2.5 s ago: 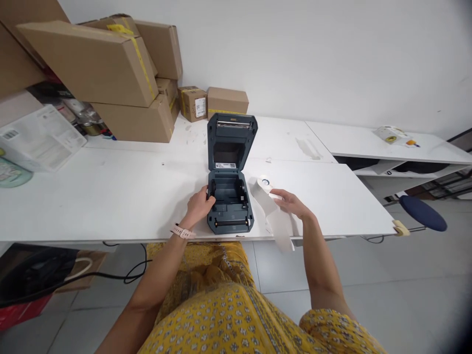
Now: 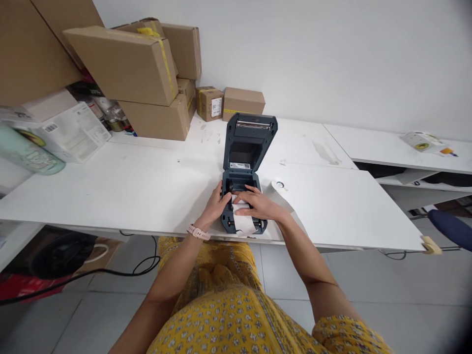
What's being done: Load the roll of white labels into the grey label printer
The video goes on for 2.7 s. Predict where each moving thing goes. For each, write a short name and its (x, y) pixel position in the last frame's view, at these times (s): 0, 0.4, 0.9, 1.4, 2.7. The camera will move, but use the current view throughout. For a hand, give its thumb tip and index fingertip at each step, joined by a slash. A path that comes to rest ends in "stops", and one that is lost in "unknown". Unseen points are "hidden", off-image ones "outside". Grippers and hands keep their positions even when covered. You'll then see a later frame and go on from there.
left hand: (230, 192)/(225, 179) (237, 202)/(228, 183) (237, 208)/(236, 184) (242, 215)/(248, 204) (246, 222)/(250, 212)
right hand: (235, 213)/(234, 206) (236, 217)/(235, 208) (238, 222)/(232, 206) (251, 221)/(245, 205) (256, 195)/(254, 180)

